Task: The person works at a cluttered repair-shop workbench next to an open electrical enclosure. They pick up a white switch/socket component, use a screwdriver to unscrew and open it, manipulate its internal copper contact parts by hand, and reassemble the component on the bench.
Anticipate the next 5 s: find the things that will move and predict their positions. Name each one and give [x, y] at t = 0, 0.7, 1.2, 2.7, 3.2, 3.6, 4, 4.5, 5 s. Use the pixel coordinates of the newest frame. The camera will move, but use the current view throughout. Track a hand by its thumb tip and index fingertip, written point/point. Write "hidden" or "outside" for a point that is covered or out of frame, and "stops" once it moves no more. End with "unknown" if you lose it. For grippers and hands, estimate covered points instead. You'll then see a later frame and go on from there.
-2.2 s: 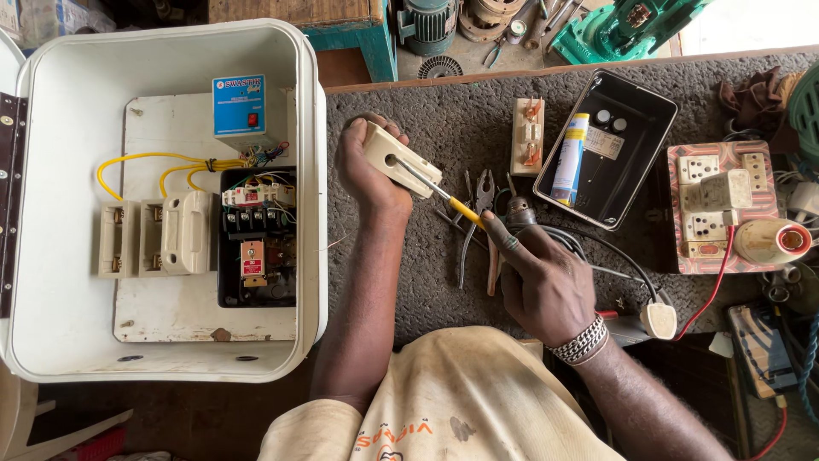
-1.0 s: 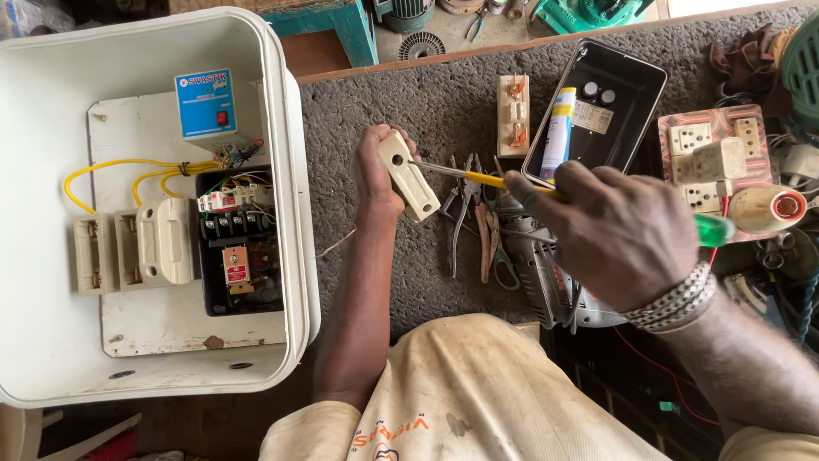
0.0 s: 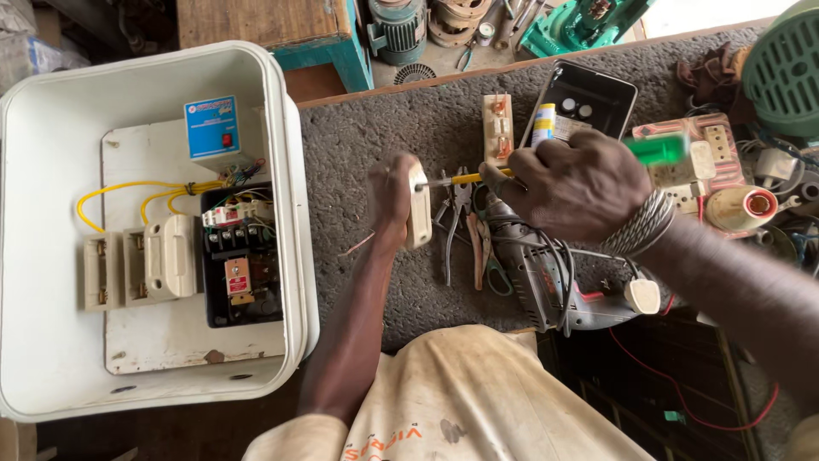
white ceramic fuse carrier with copper contacts: [417, 202] [400, 191] [382, 177] [387, 178] [390, 197] [400, 206] [405, 203] [491, 222] [501, 240]
screwdriver with yellow shaft and green handle: [531, 169] [544, 197] [498, 218] [478, 217] [547, 188] [509, 219] [513, 219] [539, 188] [555, 187]
left hand: [405, 157]/[414, 171] [361, 156]/[380, 152] [361, 147]/[366, 152] [336, 142]/[352, 136] [353, 149]/[370, 149] [370, 154]/[386, 158] [377, 161]/[393, 157] [486, 230]/[475, 195] [503, 254]/[488, 226]
right hand: [512, 191]/[492, 158] [542, 220]/[504, 180] [493, 225]/[463, 192] [500, 245]/[481, 202] [561, 198]/[546, 179] [528, 227]/[511, 210] [511, 256]/[512, 206] [505, 238]/[491, 200] [511, 259]/[506, 211]

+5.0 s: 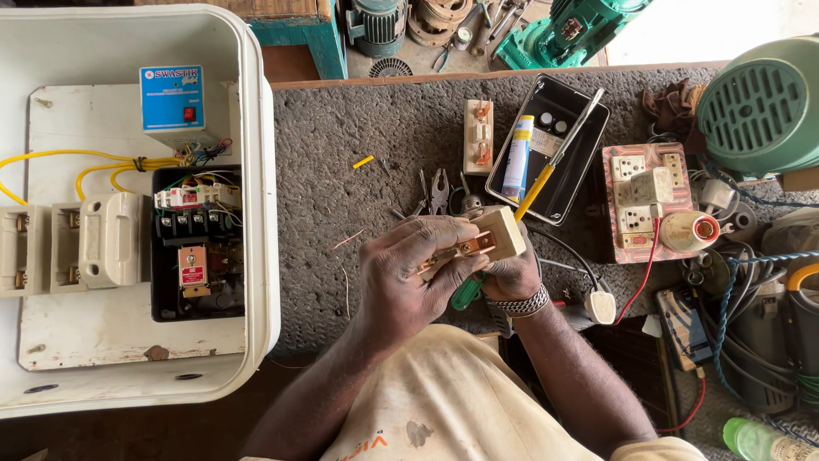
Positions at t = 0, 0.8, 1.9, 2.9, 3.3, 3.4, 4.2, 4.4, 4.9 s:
white ceramic fuse carrier with copper contacts: [476, 246] [406, 199] [318, 187] [376, 198] [380, 218] [381, 222] [375, 217] [381, 231] [385, 241]
screwdriver with yellow shaft and green handle: [530, 197] [462, 210] [430, 259] [464, 240] [460, 254] [460, 257] [467, 247] [469, 264] [481, 288]
left hand: [481, 260]/[469, 232] [432, 218]/[394, 172] [345, 176]/[305, 147] [394, 213]/[365, 177] [400, 239]/[368, 197] [399, 241]/[368, 200] [393, 233]/[365, 194] [399, 247]/[372, 214] [402, 257]/[378, 227]
right hand: [483, 265]/[480, 217] [422, 238]/[430, 201] [479, 318]/[458, 266] [503, 277]/[480, 245] [511, 306]/[477, 265] [505, 304]/[477, 266] [515, 286]/[483, 257] [534, 314]/[495, 276] [546, 304]/[516, 296]

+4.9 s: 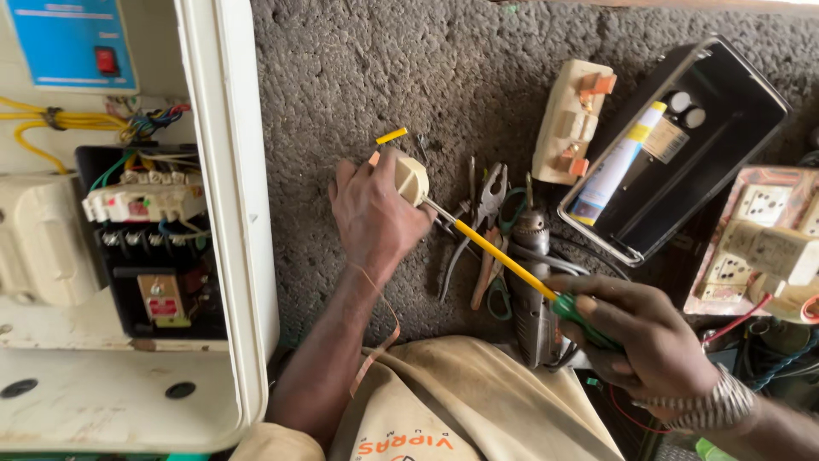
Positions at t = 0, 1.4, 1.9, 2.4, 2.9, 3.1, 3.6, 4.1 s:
white ceramic fuse carrier with copper contacts: [408, 181] [440, 202] [424, 206] [431, 247] [410, 209] [384, 288] outside outside
screwdriver with yellow shaft and green handle: [520, 271] [546, 277] [526, 266] [522, 295] [554, 263] [532, 243] [477, 271] [477, 271]
left hand: [426, 203]/[400, 163] [422, 162]/[388, 108] [414, 151]/[392, 100] [431, 136]/[391, 80] [416, 118]/[371, 75] [403, 126]/[379, 86] [353, 199]/[425, 165] [340, 233]/[387, 228]
right hand: [594, 310]/[558, 286] [551, 286]/[548, 250] [561, 251]/[534, 234] [539, 283]/[531, 247] [580, 267]/[561, 241] [519, 247]/[521, 215] [472, 243]/[452, 202] [374, 200]/[368, 100]

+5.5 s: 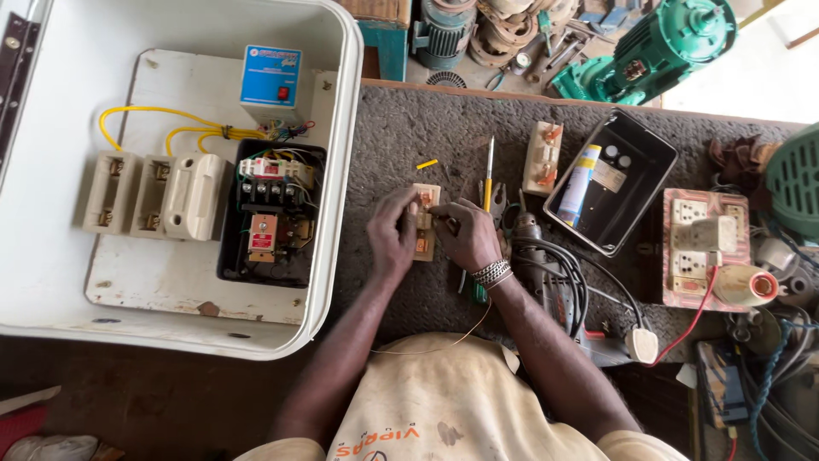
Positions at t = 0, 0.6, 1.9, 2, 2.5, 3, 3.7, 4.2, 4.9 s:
white ceramic fuse carrier with copper contacts: [424, 222] [413, 208] [413, 208] [413, 208] [417, 222] stops
thin copper fuse wire: [471, 330] hidden [442, 251] [432, 254] [412, 240] [404, 269] [404, 264] [395, 294] [393, 296]
left hand: [412, 200]/[414, 188] [460, 211]/[451, 213] [415, 243]/[405, 248] [424, 243]/[417, 240] [432, 221]/[418, 208] stops
right hand: [439, 223]/[434, 210] [421, 268]/[418, 235] [453, 256]/[446, 243] [445, 248]/[443, 242] [440, 220]/[436, 205] stops

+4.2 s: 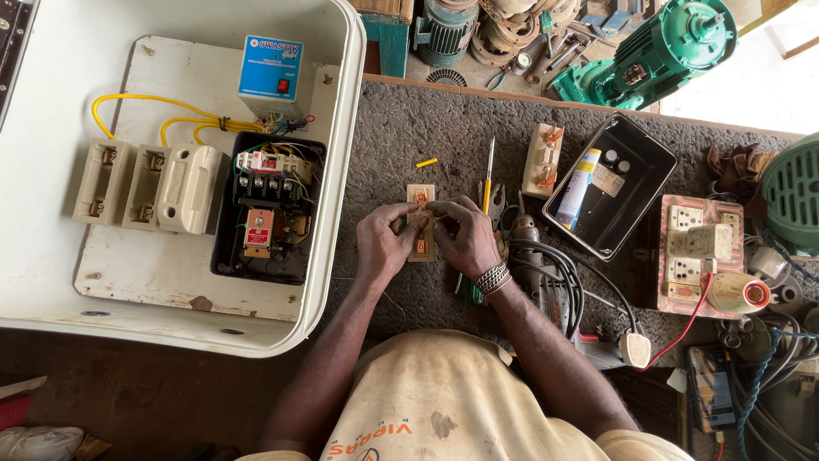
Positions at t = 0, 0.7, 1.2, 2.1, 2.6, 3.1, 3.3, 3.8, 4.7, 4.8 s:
white ceramic fuse carrier with copper contacts: [421, 222] [420, 224] [420, 224] [421, 224] [417, 224] [411, 233] [402, 232] [400, 230] [416, 229] [417, 230]
thin copper fuse wire: [390, 292] [389, 294] [387, 295] [388, 296] [387, 291] [417, 208] [419, 203] [427, 190] [392, 296] [392, 297]
left hand: [421, 221]/[415, 205] [423, 222]/[414, 208] [418, 212]/[410, 214] [429, 222]/[413, 216] [425, 218]/[419, 212] [437, 219]/[416, 205] [434, 210]/[401, 198] [440, 211]/[417, 199] [431, 220]/[415, 205] [431, 219]/[414, 205]
right hand: [437, 224]/[432, 204] [439, 224]/[434, 204] [435, 220]/[435, 201] [434, 212]/[441, 207] [430, 216]/[425, 209] [423, 204]/[420, 191] [424, 195]/[416, 185] [435, 185]/[422, 162] [438, 211]/[419, 177] [439, 212]/[418, 178]

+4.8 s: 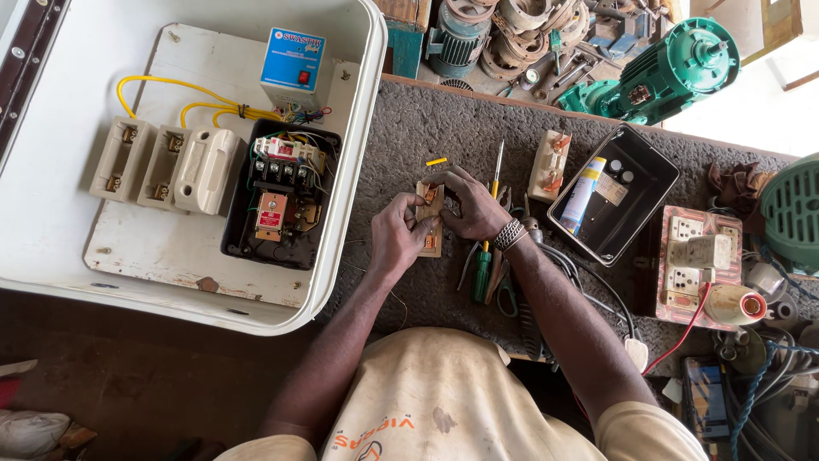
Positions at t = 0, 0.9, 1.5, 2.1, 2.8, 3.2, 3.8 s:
screwdriver with yellow shaft and green handle: [489, 230] [489, 230] [489, 230] [505, 220] [527, 270] [511, 260] [513, 262]
thin copper fuse wire: [394, 295] [400, 298] [360, 273] [356, 270] [385, 279] [390, 280] [393, 286]
left hand: [437, 220]/[421, 205] [448, 247]/[419, 201] [438, 235]/[422, 209] [437, 230]/[420, 209] [416, 235]/[419, 219] stops
right hand: [445, 214]/[427, 179] [441, 213]/[424, 177] [477, 242]/[491, 216] [511, 248]/[500, 240] [570, 318]/[567, 293] [554, 302]/[546, 274] [556, 292]/[546, 269]

